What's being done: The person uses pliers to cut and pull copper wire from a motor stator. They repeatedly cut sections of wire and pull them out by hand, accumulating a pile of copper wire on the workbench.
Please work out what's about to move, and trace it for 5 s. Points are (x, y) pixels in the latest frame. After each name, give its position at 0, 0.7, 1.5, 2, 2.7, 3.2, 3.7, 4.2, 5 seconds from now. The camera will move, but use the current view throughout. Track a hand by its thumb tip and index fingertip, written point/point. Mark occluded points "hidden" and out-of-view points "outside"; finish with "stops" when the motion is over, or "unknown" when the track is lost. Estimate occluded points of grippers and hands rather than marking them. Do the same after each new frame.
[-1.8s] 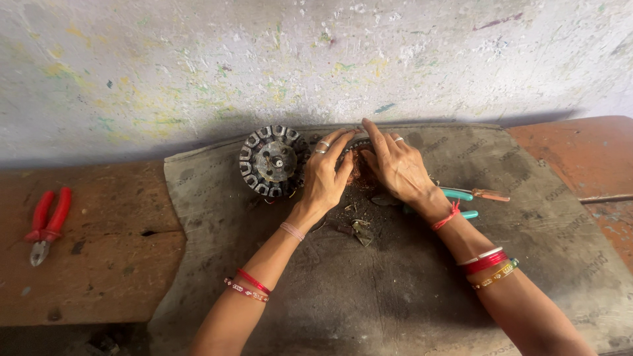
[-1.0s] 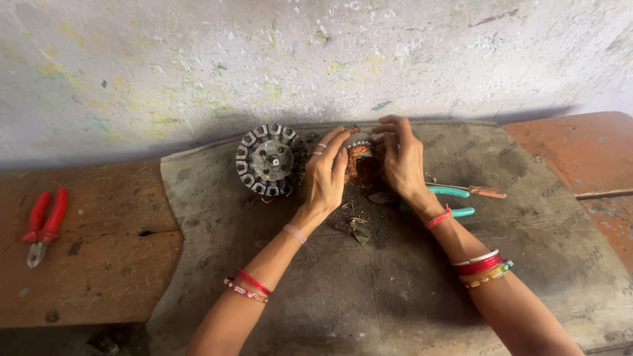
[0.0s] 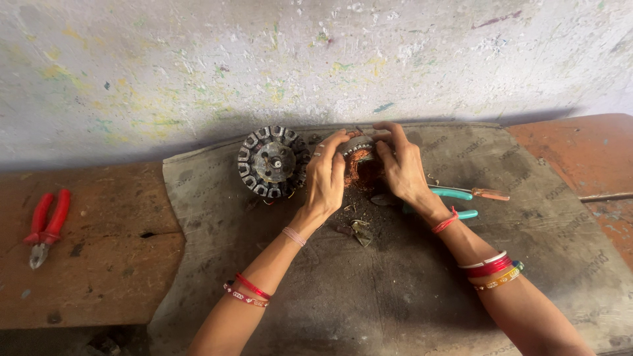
teal-handled cutting pliers: (439, 200) (439, 200) (439, 200) (439, 200) (439, 200) (439, 200) (439, 200) (439, 200) (408, 204)
left hand: (338, 150)/(346, 138) (363, 173)/(351, 151) (354, 170)/(349, 150) (361, 171)/(350, 153) (349, 175)/(354, 156) (362, 170)/(356, 148) (344, 149)/(344, 131) (349, 154)/(347, 138) (360, 172)/(348, 135)
right hand: (382, 142)/(379, 124) (378, 142)/(376, 129) (367, 153)/(369, 132) (369, 157)/(367, 136) (363, 165)/(360, 130) (373, 142)/(369, 129) (363, 164)/(366, 127) (375, 142)/(376, 122) (451, 218)/(415, 181)

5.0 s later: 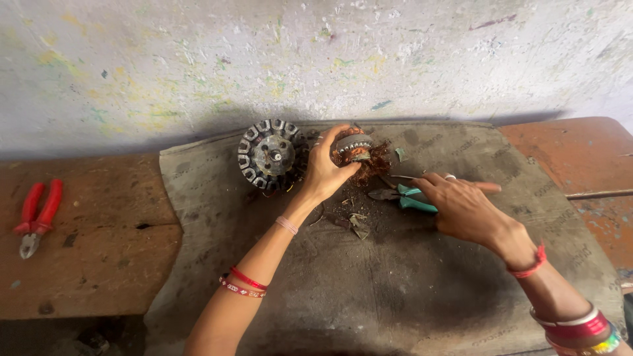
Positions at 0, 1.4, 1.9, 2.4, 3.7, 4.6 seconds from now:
teal-handled cutting pliers: (408, 197) (401, 184) (399, 186) (400, 175) (426, 187) (406, 174)
left hand: (361, 166)/(351, 129) (348, 170)/(350, 130) (349, 167)/(349, 126) (348, 168)/(354, 127) (365, 168)/(348, 127) (358, 165)/(350, 142)
right hand: (448, 211)/(415, 175) (395, 184)/(409, 202) (391, 207)/(391, 201) (419, 192)/(420, 170) (432, 197)/(438, 208) (399, 179)/(393, 191)

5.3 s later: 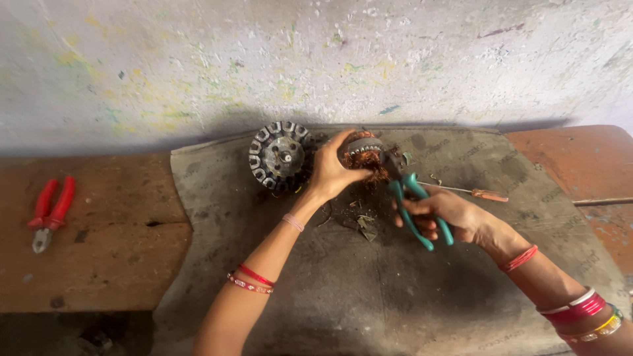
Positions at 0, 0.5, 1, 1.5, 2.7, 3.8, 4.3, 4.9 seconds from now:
small motor stator with copper windings: (363, 153) (352, 142) (352, 143) (354, 145) (353, 136) (364, 152) (368, 152) (371, 149)
teal-handled cutting pliers: (408, 191) (404, 186) (390, 182) (390, 185) (385, 183) (415, 187) (411, 203) (411, 203)
left hand: (372, 173)/(356, 129) (359, 155)/(341, 118) (356, 158)/(341, 121) (359, 161)/(344, 122) (359, 151)/(342, 112) (365, 159)/(352, 126) (364, 161)/(361, 138) (365, 157)/(359, 135)
right hand: (409, 203)/(401, 206) (403, 195)/(398, 205) (390, 191)/(395, 200) (385, 196)/(384, 202) (376, 210)/(378, 206) (415, 207)/(430, 205) (377, 167)/(380, 132) (375, 161)/(378, 135)

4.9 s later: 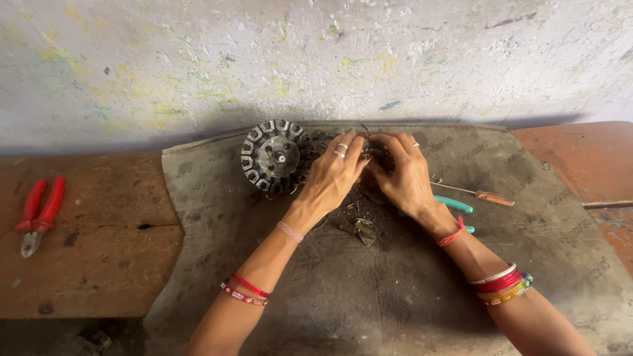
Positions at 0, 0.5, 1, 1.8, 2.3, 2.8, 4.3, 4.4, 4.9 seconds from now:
left hand: (364, 160)/(357, 137) (347, 151)/(351, 137) (349, 153)/(348, 142) (352, 155)/(351, 143) (352, 156)/(352, 144) (349, 151)/(349, 140) (361, 167)/(355, 165) (361, 165)/(358, 164) (355, 155)/(361, 152)
right hand: (374, 165)/(376, 138) (368, 167)/(373, 139) (362, 169)/(377, 138) (371, 163)/(378, 131) (393, 146)/(392, 126) (369, 164)/(378, 144) (373, 151)/(381, 141) (378, 149)/(381, 139) (396, 139)/(388, 137)

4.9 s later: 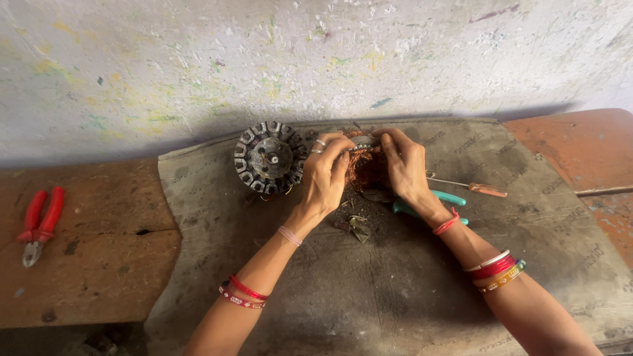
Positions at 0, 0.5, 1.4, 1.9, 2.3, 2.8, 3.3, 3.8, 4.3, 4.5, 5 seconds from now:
small motor stator with copper windings: (363, 151) (362, 151) (354, 149) (355, 149) (357, 147) (356, 146) (357, 149) (358, 151) (359, 155) (356, 152) (341, 138)
teal-handled cutting pliers: (405, 205) (405, 205) (405, 205) (405, 205) (405, 205) (405, 205) (405, 205) (405, 205) (410, 202) (410, 203) (387, 181)
large round stator with white slots: (269, 157) (269, 157) (269, 157) (272, 154) (276, 126) (263, 150) stops
left hand: (345, 152)/(351, 149) (358, 164)/(353, 159) (287, 121)/(262, 102) (269, 130)/(255, 117) (257, 115)/(226, 102) (257, 131)/(237, 118) (357, 160)/(340, 132) (357, 154)/(346, 128) (364, 183)/(346, 127) (363, 177)/(346, 127) (339, 161)/(331, 114)
right hand: (385, 135)/(378, 134) (377, 139)/(375, 135) (368, 146)/(374, 137) (370, 144)/(375, 136) (372, 144)/(378, 136) (372, 143)/(378, 136) (387, 136)/(386, 128) (411, 200)/(402, 178) (441, 220)/(415, 182) (435, 220)/(430, 195) (384, 191)/(394, 207)

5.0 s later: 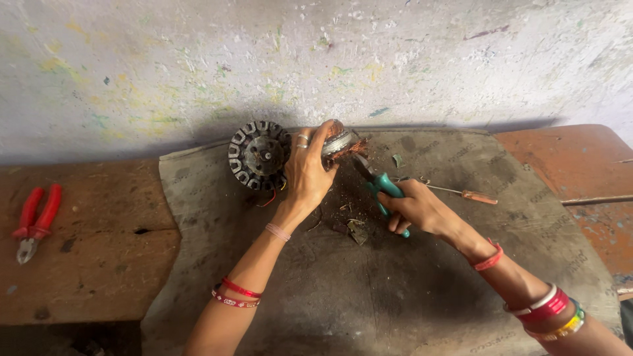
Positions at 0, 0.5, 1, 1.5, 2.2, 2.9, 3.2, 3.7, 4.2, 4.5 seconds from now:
small motor stator with copper windings: (339, 143) (332, 144) (334, 144) (339, 144) (344, 153) (352, 163) stops
teal-handled cutting pliers: (382, 185) (372, 185) (371, 185) (375, 193) (372, 197) (390, 200) (398, 209) stops
left hand: (337, 166)/(330, 121) (330, 165)/(323, 124) (330, 166)/(328, 123) (324, 166)/(341, 130) (344, 170)/(344, 132) (356, 170)/(352, 148) (354, 166)/(355, 149) (347, 158)/(350, 146) (338, 158)/(345, 155) (339, 159)/(347, 157)
right hand: (379, 195)/(388, 211) (369, 196)/(378, 208) (366, 196)/(377, 210) (372, 199)/(372, 210) (359, 227)/(371, 218) (387, 217)/(401, 195) (385, 178)/(405, 174) (352, 161)/(360, 145) (361, 167)/(360, 145) (357, 166)/(361, 144)

